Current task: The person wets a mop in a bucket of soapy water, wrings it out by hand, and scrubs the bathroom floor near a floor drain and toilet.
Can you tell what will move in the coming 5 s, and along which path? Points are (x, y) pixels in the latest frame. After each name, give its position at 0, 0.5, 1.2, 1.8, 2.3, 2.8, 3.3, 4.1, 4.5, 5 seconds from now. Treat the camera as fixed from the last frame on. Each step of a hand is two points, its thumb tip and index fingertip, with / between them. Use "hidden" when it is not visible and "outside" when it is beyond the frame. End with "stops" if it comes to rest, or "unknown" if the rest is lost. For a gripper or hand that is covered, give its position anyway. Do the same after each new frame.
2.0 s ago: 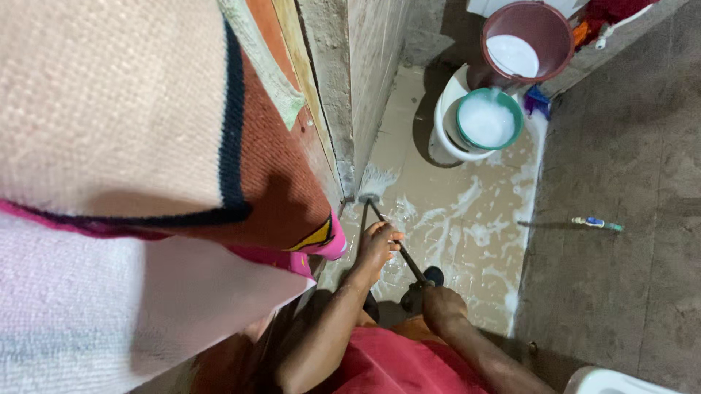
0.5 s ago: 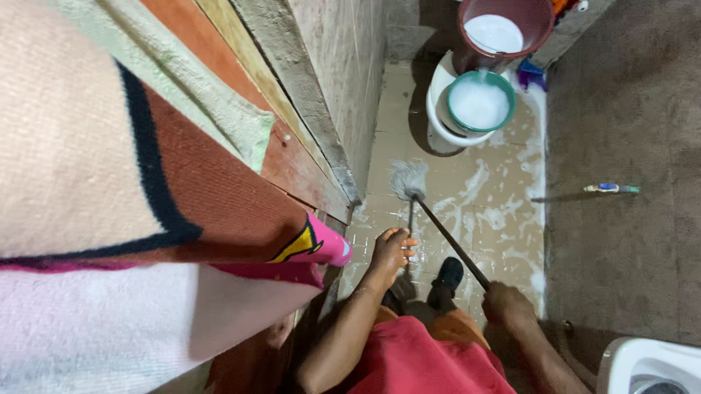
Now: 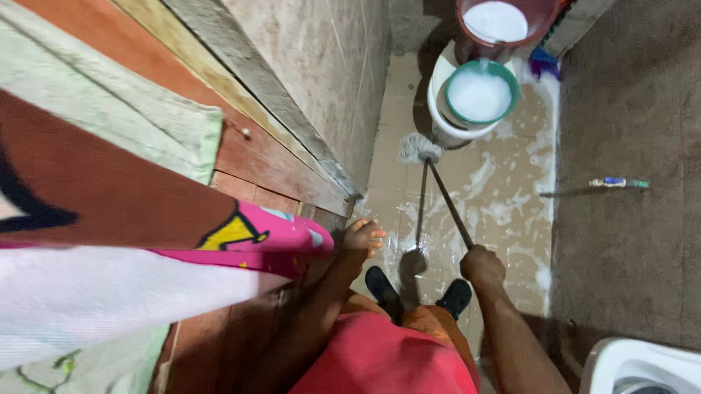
string mop with dark wooden handle: (445, 195) (477, 225) (493, 212) (445, 229) (445, 209) (447, 217) (442, 197) (475, 185) (487, 224) (482, 186)
left hand: (375, 219)/(376, 222) (413, 218)/(416, 220) (439, 218)/(440, 221) (428, 215)/(428, 217) (410, 215)/(413, 219) (393, 199)/(395, 202) (407, 214)/(410, 216) (429, 216)/(430, 218) (446, 214)/(445, 215) (441, 216)/(442, 219)
right hand: (473, 258)/(476, 256) (515, 299)/(516, 299) (520, 279)/(521, 278) (474, 288)/(480, 291) (537, 288)/(527, 286) (483, 282)/(490, 276) (481, 261)/(479, 257) (491, 247)/(490, 244) (523, 293)/(521, 288) (505, 243)/(505, 240)

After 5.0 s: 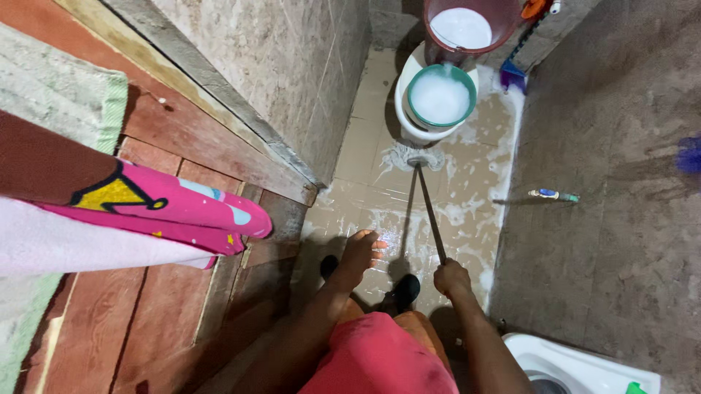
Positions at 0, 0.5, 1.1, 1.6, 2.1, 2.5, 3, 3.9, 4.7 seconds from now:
string mop with dark wooden handle: (429, 210) (393, 236) (351, 231) (343, 211) (416, 252) (409, 210) (380, 183) (427, 210) (387, 164)
left hand: (376, 233)/(380, 237) (352, 234)/(357, 235) (316, 222)/(321, 226) (312, 217)/(318, 221) (327, 215)/(333, 220) (329, 211)/(333, 214) (350, 191)/(354, 194) (367, 179)/(370, 184) (273, 11)/(373, 17)
right hand: (441, 270)/(443, 267) (406, 301)/(409, 298) (376, 309)/(383, 299) (368, 287)/(372, 270) (435, 329)/(442, 328) (413, 279)/(417, 281) (395, 247)/(402, 243) (469, 255)/(478, 258) (388, 184)/(397, 197)

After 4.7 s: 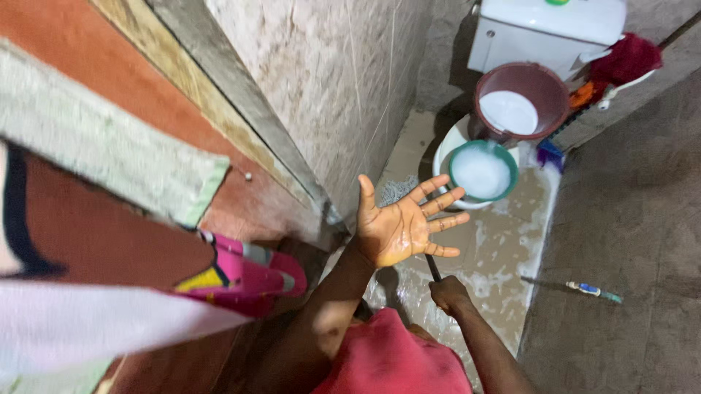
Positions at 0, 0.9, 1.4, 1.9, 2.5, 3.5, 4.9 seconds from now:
string mop with dark wooden handle: (430, 260) (402, 183) (428, 141) (417, 154) (417, 154) (417, 236) (466, 300)
left hand: (356, 177)/(449, 178) (361, 130)/(391, 133) (377, 120)/(399, 126) (393, 119)/(410, 132) (398, 130)/(412, 142) (386, 252)/(401, 255) (426, 332)/(427, 328)
right hand: (432, 283)/(439, 296) (397, 229)/(394, 241) (425, 168)/(416, 178) (430, 216)/(444, 208) (429, 209)/(438, 215) (427, 295)/(439, 300) (479, 381)/(483, 379)

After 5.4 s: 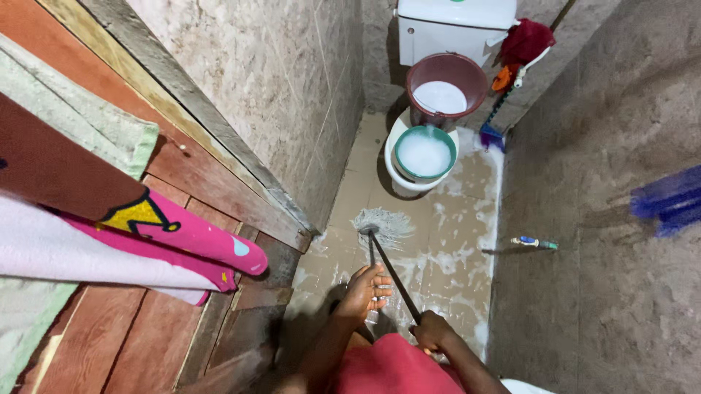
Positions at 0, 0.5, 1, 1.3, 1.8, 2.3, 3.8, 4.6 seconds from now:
string mop with dark wooden handle: (392, 271) (378, 266) (360, 241) (362, 243) (419, 268) (392, 299) (362, 170) (447, 128)
left hand: (376, 265)/(384, 270) (350, 246)/(358, 252) (319, 235)/(329, 240) (335, 234)/(343, 240) (366, 274)/(373, 279) (368, 298)/(371, 302) (393, 137)/(389, 141) (418, 155)/(416, 147)
right hand: (409, 329)/(420, 329) (419, 326)/(426, 323) (391, 287)/(401, 301) (396, 293)/(402, 299) (446, 325)/(453, 333) (408, 385)/(410, 386) (383, 195)/(392, 195) (431, 131)/(434, 141)

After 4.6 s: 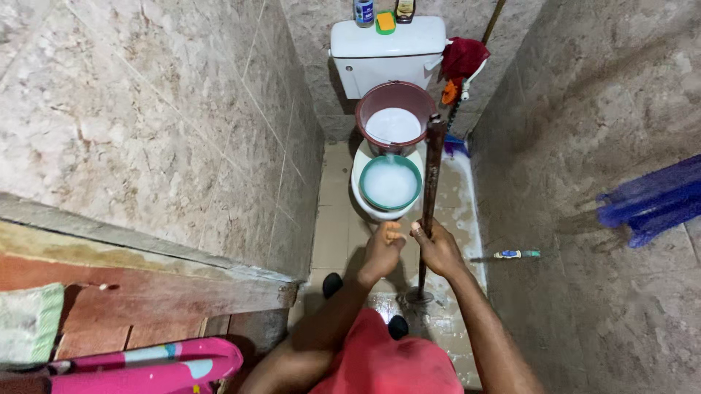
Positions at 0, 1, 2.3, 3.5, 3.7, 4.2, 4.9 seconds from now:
string mop with dark wooden handle: (428, 213) (422, 161) (444, 39) (438, 94) (426, 61) (425, 55) (422, 38)
left hand: (403, 239)/(399, 227) (420, 163)/(411, 164) (348, 65)/(371, 81) (353, 81)/(368, 94) (347, 86)/(361, 99) (343, 85)/(357, 98) (350, 81)/(359, 95)
right hand: (412, 223)/(417, 226) (391, 207)/(396, 203) (456, 10)/(444, 42) (405, 83)/(407, 94) (407, 47)/(405, 65) (405, 44)/(404, 61) (414, 19)/(410, 43)

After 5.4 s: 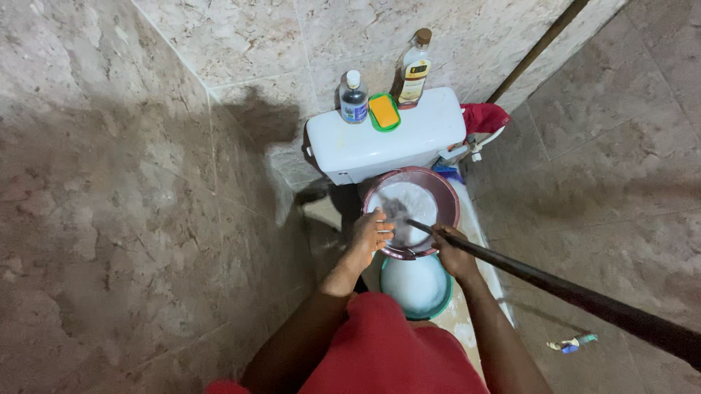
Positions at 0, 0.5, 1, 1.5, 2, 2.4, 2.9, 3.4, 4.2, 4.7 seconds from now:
string mop with dark wooden handle: (498, 260) (506, 205) (495, 264) (505, 228) (490, 252) (493, 256) (490, 302) (444, 277) (452, 291) (447, 292)
left hand: (377, 210)/(385, 217) (374, 215)/(381, 222) (379, 217)/(384, 226) (384, 222)/(389, 228) (384, 225)/(387, 231) (414, 245)/(419, 259) (443, 244)/(441, 248) (449, 278)/(444, 280) (432, 237)/(433, 233) (408, 236)/(393, 230)
right hand: (437, 232)/(433, 230) (495, 184)/(472, 199) (440, 233)/(435, 240) (491, 206)/(468, 215) (445, 227)/(445, 230) (501, 242)/(474, 245) (532, 320)/(494, 323) (455, 311)/(460, 305) (469, 330)/(474, 328) (465, 330)/(467, 330)

